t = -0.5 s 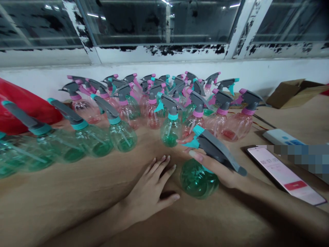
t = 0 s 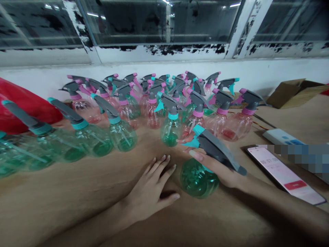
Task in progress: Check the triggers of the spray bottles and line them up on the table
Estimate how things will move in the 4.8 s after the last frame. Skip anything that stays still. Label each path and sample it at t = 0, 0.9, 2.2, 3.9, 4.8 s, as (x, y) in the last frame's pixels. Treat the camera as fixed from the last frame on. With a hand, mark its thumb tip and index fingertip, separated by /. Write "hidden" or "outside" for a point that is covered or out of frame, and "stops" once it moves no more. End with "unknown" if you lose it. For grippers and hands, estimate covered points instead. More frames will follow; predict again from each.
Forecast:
green spray bottle with teal collar: (203, 168) (204, 170) (204, 170) hidden (147, 138)
left hand: (179, 196)/(175, 167) (179, 197)/(175, 167) (179, 196)/(176, 167) (179, 197)/(175, 168) (144, 209)/(147, 184)

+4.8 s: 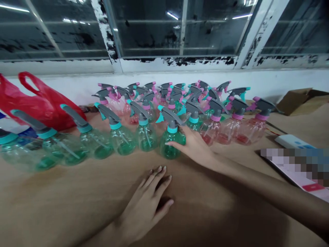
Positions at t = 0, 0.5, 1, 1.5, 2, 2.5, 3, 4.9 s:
green spray bottle with teal collar: (172, 137) (169, 131) (169, 128) stops
green spray bottle with teal collar: (193, 123) (193, 123) (193, 123) (193, 123) (194, 131) (221, 160) (240, 168) hidden
left hand: (171, 201)/(171, 179) (172, 187)/(172, 169) (174, 176)/(174, 160) (173, 171)/(175, 157) (181, 173)/(184, 162) (222, 180)/(207, 147) (243, 193)/(224, 154) (203, 185)/(196, 158)
right hand: (168, 143)/(175, 129) (165, 134)/(171, 120) (179, 131)/(181, 124) (204, 111)/(209, 104) (196, 112)/(200, 114) (236, 142)/(240, 144) (240, 158)/(228, 137) unknown

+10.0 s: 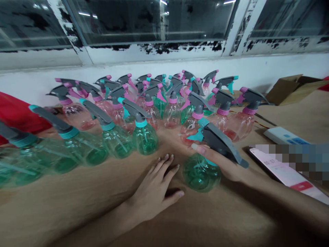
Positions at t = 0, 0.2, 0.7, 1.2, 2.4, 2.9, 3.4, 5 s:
right hand: (195, 149)/(187, 143) (194, 149)/(185, 138) (194, 150)/(186, 140) (195, 150)/(187, 138) (195, 149)/(188, 150) (196, 150)/(187, 147) (196, 149)/(188, 151) (200, 181)/(197, 150)

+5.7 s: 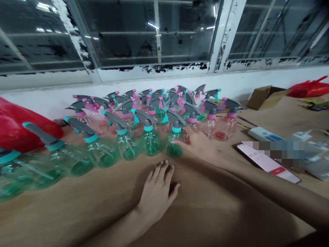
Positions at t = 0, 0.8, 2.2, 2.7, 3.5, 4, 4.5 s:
green spray bottle with teal collar: (176, 137) (172, 130) stops
pink spray bottle with pink collar: (191, 125) (191, 125) (233, 161) (221, 158) (212, 146) stops
left hand: (177, 182)/(173, 168) (174, 182)/(175, 168) (230, 184)/(215, 152) (209, 190)/(198, 154) (192, 188)/(190, 164) (191, 186)/(191, 163) (191, 184)/(191, 163)
right hand: (174, 141)/(181, 130) (194, 128)/(195, 125) (224, 152)/(218, 140) (212, 143)/(210, 140) (202, 135)/(197, 138) (202, 138)/(199, 137) (204, 137)/(199, 137)

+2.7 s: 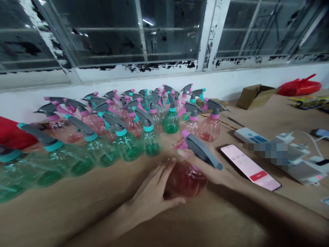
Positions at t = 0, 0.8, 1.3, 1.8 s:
pink spray bottle with pink collar: (191, 171) (182, 156) stops
left hand: (184, 202)/(176, 162) (168, 199)/(169, 172) (168, 197)/(170, 171) (168, 195)/(170, 172)
right hand: (181, 154)/(180, 151) (175, 144)/(172, 146) (175, 147)/(173, 145) (177, 146)/(174, 145)

